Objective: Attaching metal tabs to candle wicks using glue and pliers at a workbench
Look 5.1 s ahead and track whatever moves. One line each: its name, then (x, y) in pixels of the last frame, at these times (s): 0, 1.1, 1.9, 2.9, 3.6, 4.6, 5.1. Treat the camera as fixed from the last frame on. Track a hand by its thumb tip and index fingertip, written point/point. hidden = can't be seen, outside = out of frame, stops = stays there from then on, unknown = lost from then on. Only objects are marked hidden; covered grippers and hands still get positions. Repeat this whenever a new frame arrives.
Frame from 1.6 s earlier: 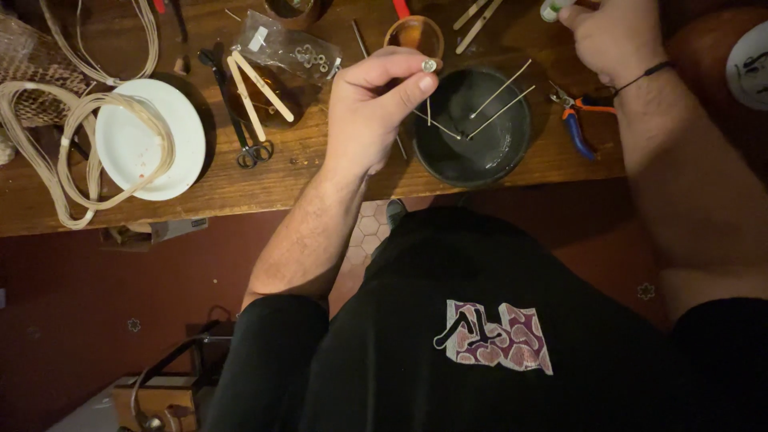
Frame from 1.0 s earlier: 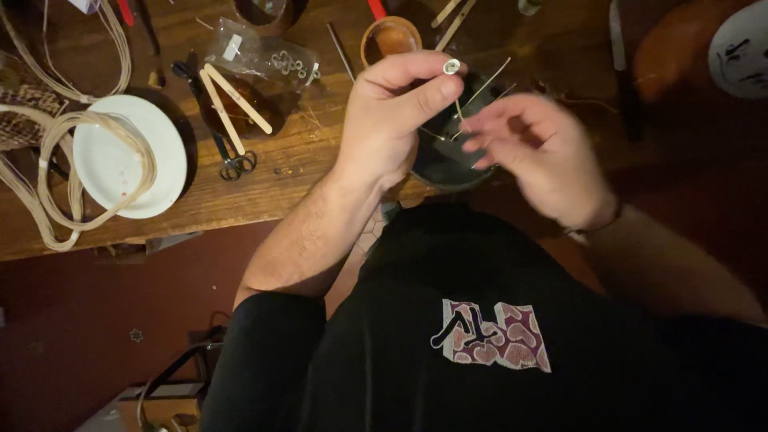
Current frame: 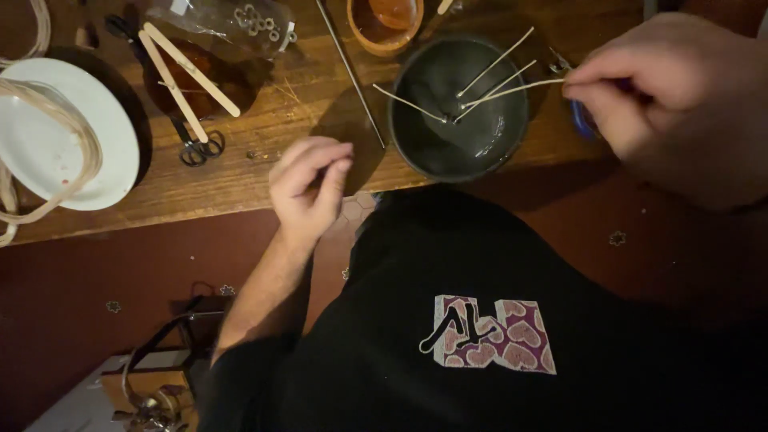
candle wick with metal tab: (514, 90) (454, 90) (450, 94) (455, 94) (442, 96) (439, 97) hidden
left hand: (346, 158)/(350, 149) (359, 165)/(366, 158) (358, 165)/(366, 158) (461, 204)/(432, 121) (428, 119)/(448, 65) (427, 119)/(455, 57) (421, 109)/(450, 67)
right hand: (576, 78)/(572, 76) (485, 94)/(484, 93) (473, 100)/(488, 104) (504, 169)/(503, 153) (514, 170)/(512, 155) (531, 172)/(521, 155) (532, 172)/(523, 157)

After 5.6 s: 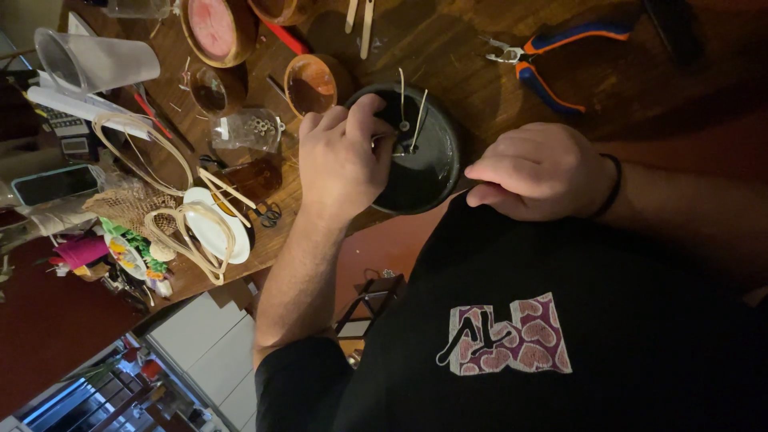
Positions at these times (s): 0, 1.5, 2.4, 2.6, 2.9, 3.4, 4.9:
candle wick with metal tab: hidden (423, 105) (397, 131) (394, 134) (392, 135) (385, 140) (366, 151)
candle wick with metal tab: (419, 120) (419, 120) (419, 120) (419, 120) (419, 120) (419, 120) (462, 100)
left hand: (387, 133)/(381, 107) (345, 205)/(328, 208) (342, 200)/(337, 200) (344, 198)/(337, 201) (339, 200)/(335, 200) (341, 198)/(336, 200) (313, 202)/(326, 204)
right hand: (464, 195)/(464, 175) (494, 118)/(484, 115) (388, 134)/(397, 132) (392, 142)/(411, 136) (393, 136)/(399, 136) (384, 140)/(388, 127) (459, 84)/(469, 79)

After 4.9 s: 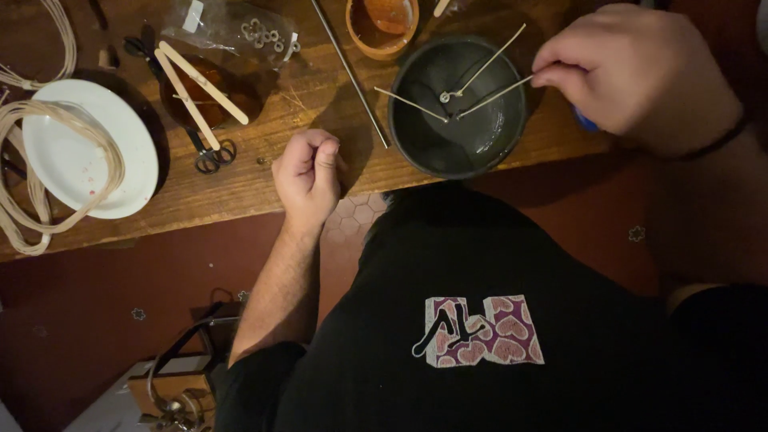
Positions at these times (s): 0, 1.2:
candle wick with metal tab: (494, 96) (463, 175)
left hand: (331, 142)/(333, 153) (440, 203)/(432, 160)
right hand: (538, 70)/(542, 70) (514, 163)/(510, 165)

